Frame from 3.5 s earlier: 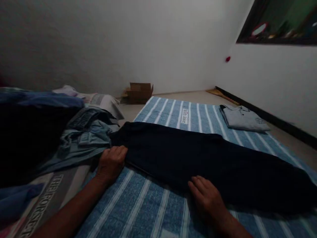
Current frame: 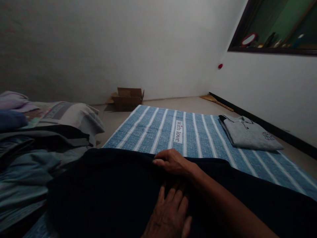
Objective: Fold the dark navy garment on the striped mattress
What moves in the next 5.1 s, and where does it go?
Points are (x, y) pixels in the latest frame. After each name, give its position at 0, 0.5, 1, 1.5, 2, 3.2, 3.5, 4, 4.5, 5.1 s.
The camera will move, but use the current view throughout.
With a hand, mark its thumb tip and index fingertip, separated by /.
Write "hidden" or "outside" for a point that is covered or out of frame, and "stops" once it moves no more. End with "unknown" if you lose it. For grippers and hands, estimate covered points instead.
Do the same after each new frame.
dark navy pants: (196, 202) (190, 205) (190, 205) (191, 203) (187, 203) (189, 198) (188, 198) (187, 215) (188, 213) (187, 198)
left hand: (191, 217)/(192, 194) (183, 211)/(192, 192) (181, 210)/(190, 194) (180, 214)/(188, 195) (173, 173)/(176, 164) (171, 171)/(172, 162) (172, 168)/(171, 161) (203, 180)/(204, 174) (230, 193)/(230, 181) (228, 189)/(223, 172)
right hand: (154, 163)/(155, 165) (158, 161)/(158, 159) (201, 165)/(207, 163) (198, 165)/(199, 167) (219, 161)/(216, 164) (228, 161)/(225, 162) (226, 159)/(223, 158) (227, 158)/(222, 156) (230, 157)/(226, 155) (223, 160)/(220, 157)

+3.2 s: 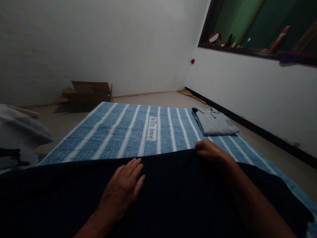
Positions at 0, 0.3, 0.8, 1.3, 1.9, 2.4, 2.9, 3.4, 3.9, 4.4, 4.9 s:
dark navy pants: (163, 202) (163, 202) (164, 223) (166, 221) (165, 203) (176, 220) (173, 218) (175, 220) (176, 221) (175, 217) (176, 213)
left hand: (142, 177)/(144, 167) (142, 175)/(142, 165) (176, 179)/(177, 172) (202, 184)/(202, 172) (200, 180)/(196, 164) (190, 152)/(189, 152) (193, 155)/(192, 152) (194, 153)/(194, 152) (197, 155)/(195, 152) (196, 150)/(194, 149) (196, 147)/(191, 145)
right hand: (200, 154)/(197, 155) (198, 152)/(195, 151) (199, 151)/(195, 149) (201, 149)/(197, 148) (195, 153)/(194, 151) (217, 172)/(215, 173) outside outside outside outside outside

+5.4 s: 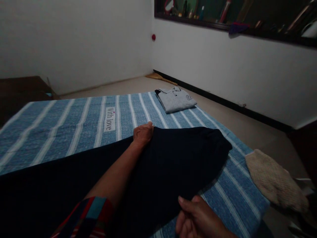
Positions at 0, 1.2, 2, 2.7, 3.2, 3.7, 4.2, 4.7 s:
dark navy pants: (134, 186) (130, 193) (127, 193) (138, 196) stops
left hand: (153, 126)/(150, 128) (156, 148)/(157, 140) (119, 142)/(120, 144) (133, 155)/(134, 144) (149, 164)/(149, 150) (146, 164)/(144, 151) (133, 172)/(127, 156) (132, 172)/(126, 157)
right hand: (180, 196)/(179, 231) (166, 216)/(167, 223) (146, 149)/(147, 137) (147, 151)/(148, 140) (150, 150)/(150, 141) (150, 151)/(150, 140) (149, 151)/(150, 141) (141, 161)/(139, 151)

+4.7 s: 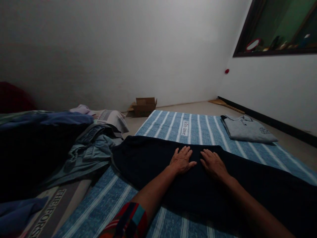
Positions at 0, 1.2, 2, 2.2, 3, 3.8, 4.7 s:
left hand: (197, 163)/(193, 152) (178, 155)/(173, 147) (166, 155)/(161, 147) (165, 155)/(161, 147) (175, 155)/(170, 146) unknown
right hand: (202, 160)/(201, 153) (196, 160)/(199, 150) unknown

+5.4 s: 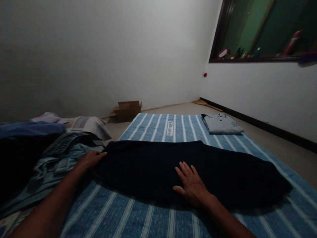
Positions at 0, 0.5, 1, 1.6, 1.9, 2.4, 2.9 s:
dark navy pants: (184, 173) (182, 173) (179, 172) (178, 171) (178, 172) (187, 172) (204, 171)
right hand: (173, 188)/(175, 169) (172, 173)/(177, 160) (170, 151)/(177, 144) (183, 164)/(183, 160) (182, 168)/(182, 164) (177, 163)/(175, 161) (194, 157)/(191, 169)

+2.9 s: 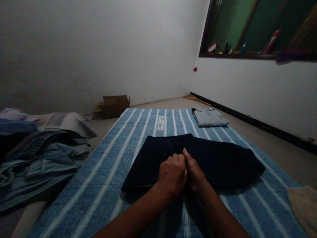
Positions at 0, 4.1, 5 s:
left hand: (183, 168)/(182, 164) (188, 186)/(189, 182) (181, 149)/(178, 150)
right hand: (184, 150)/(181, 161) (241, 150)/(244, 149) (243, 149)/(245, 146)

